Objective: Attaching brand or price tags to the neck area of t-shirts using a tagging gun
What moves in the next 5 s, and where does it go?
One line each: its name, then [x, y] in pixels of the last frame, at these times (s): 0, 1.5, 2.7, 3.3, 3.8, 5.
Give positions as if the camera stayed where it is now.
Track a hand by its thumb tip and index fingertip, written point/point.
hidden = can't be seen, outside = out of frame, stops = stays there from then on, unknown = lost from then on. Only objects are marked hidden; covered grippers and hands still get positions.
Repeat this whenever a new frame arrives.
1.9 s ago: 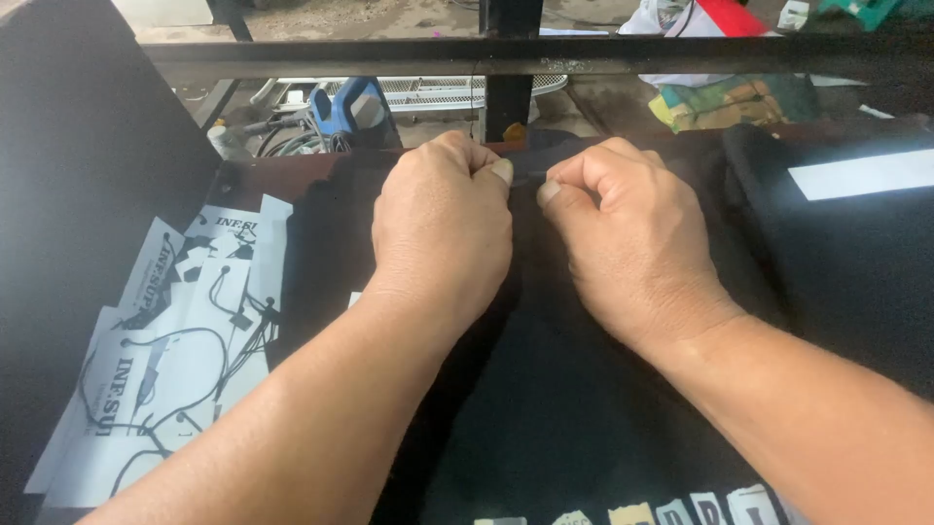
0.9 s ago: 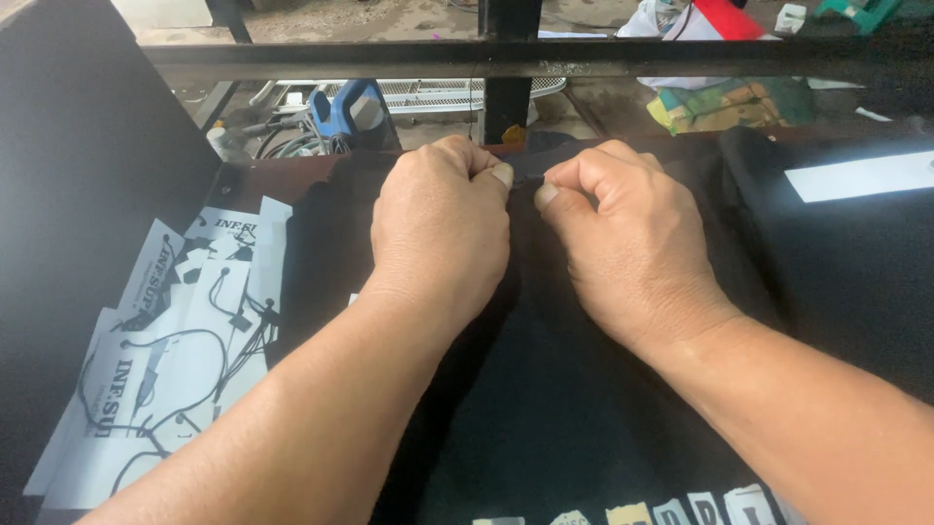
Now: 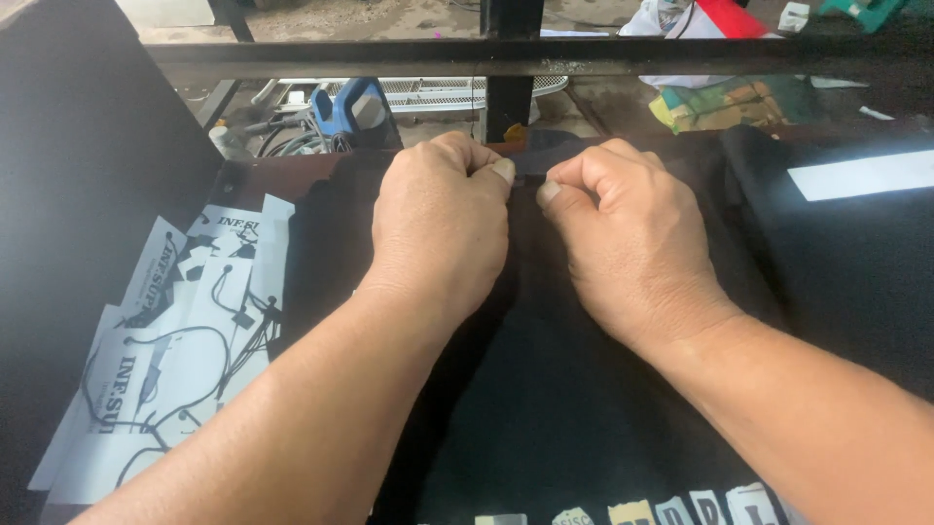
right hand: [552, 192]/[551, 201] [548, 191]/[545, 201] [543, 170]/[556, 190] [549, 199]/[555, 178] [561, 182]/[549, 201] [560, 184]/[550, 196]

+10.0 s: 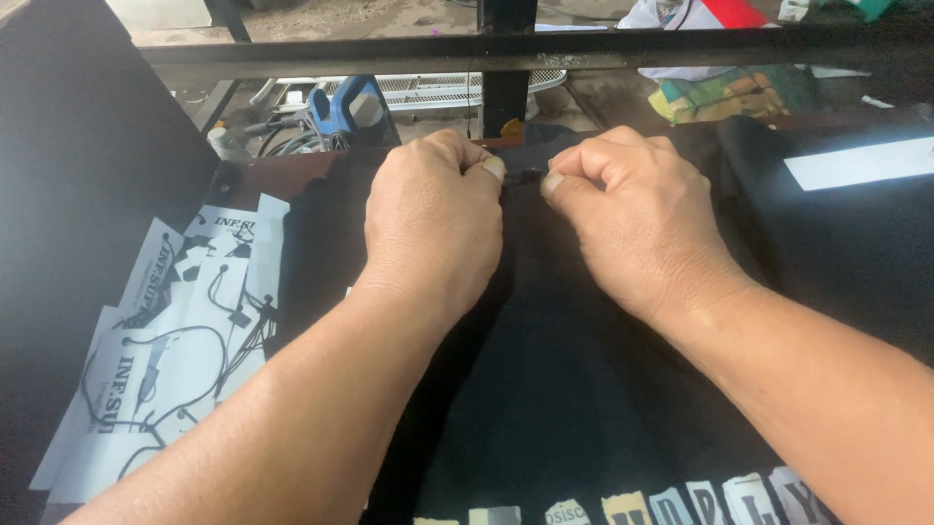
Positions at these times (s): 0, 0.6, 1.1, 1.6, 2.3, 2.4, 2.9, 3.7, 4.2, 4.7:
left hand: [487, 162]/[500, 191] [489, 163]/[501, 190] [484, 165]/[496, 195] [485, 159]/[493, 193] [484, 159]/[496, 195] [485, 158]/[497, 194] [494, 162]/[503, 195] [469, 144]/[486, 164] [469, 145]/[482, 168] [506, 173]/[501, 208]
right hand: [555, 174]/[547, 196] [556, 174]/[548, 202] [553, 173]/[546, 200] [555, 176]/[548, 194] [555, 174]/[546, 196] [557, 177]/[547, 195] [556, 177]/[547, 194] [519, 146]/[530, 163] [539, 182]/[551, 188] [559, 174]/[568, 181]

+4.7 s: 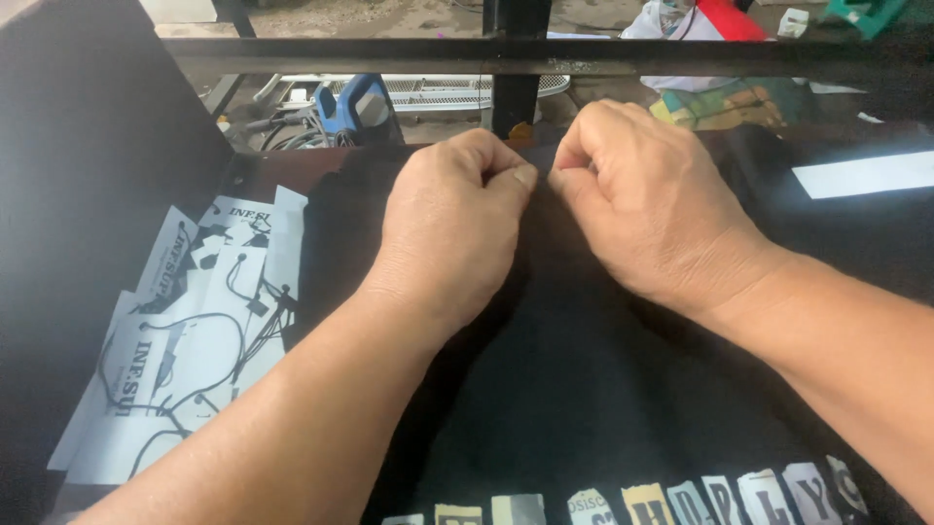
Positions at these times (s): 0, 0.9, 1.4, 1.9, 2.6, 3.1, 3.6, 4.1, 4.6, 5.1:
left hand: [525, 171]/[520, 205] [523, 169]/[521, 191] [510, 151]/[521, 176] [509, 151]/[519, 174] [509, 152]/[520, 171] [509, 155]/[524, 179] [513, 153]/[526, 177] [518, 155]/[528, 187] [516, 159]/[533, 184] [504, 158]/[519, 183]
right hand: [577, 173]/[585, 180] [562, 180]/[544, 197] [566, 181]/[555, 193] stops

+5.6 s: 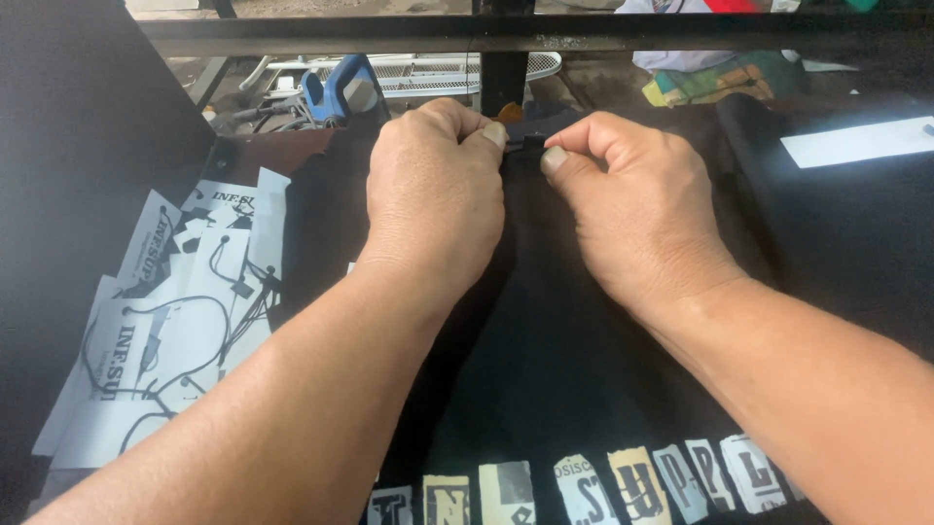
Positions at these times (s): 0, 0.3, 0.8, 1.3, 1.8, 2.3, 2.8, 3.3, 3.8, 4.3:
white hang tag with black string: [352, 267] [351, 266] [354, 269] [353, 270] [341, 282] [343, 283] [343, 283] [338, 275] [341, 280] hidden
left hand: [493, 131]/[506, 155] [497, 131]/[513, 155] [494, 127]/[508, 155] [490, 123]/[507, 144] [504, 130]/[503, 172] [501, 136]/[500, 171] [502, 133]/[502, 173] [512, 160]/[522, 175] [496, 139]/[498, 163] [501, 133]/[512, 161]
right hand: [551, 153]/[536, 164] [548, 153]/[534, 167] [552, 151]/[537, 163] [550, 152]/[538, 165] [532, 159]/[541, 142] [533, 160]/[539, 169] [539, 157]/[540, 177] [539, 156]/[544, 179] [546, 158]/[536, 154] [546, 153]/[548, 165]

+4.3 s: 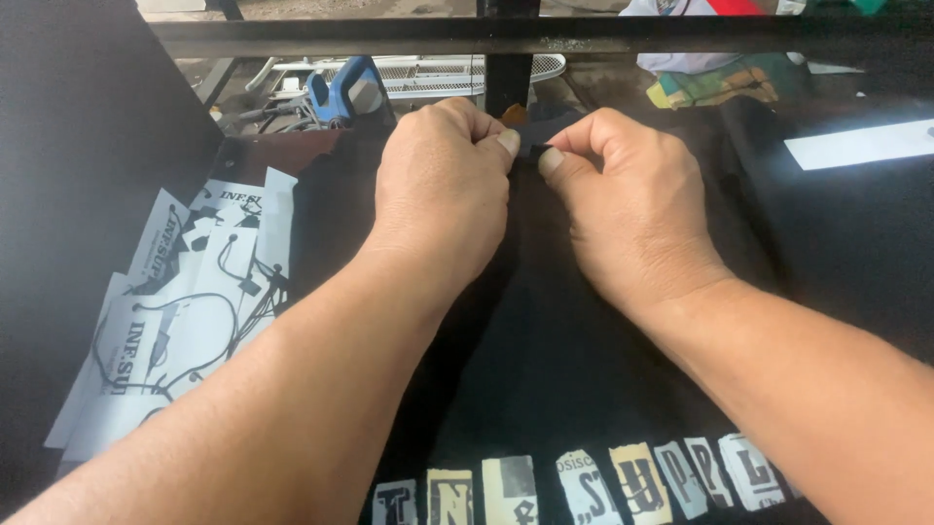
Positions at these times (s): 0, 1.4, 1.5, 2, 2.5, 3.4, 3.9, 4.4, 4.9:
white hang tag with black string: hidden hidden hidden hidden hidden [360, 278] [360, 284] [358, 455] [366, 430]
left hand: [505, 133]/[516, 161] [512, 135]/[522, 162] [513, 134]/[521, 161] [517, 137]/[525, 163] [520, 140]/[530, 163] [514, 140]/[522, 173] [519, 148]/[523, 165] [519, 140]/[537, 152] [499, 146]/[516, 163]

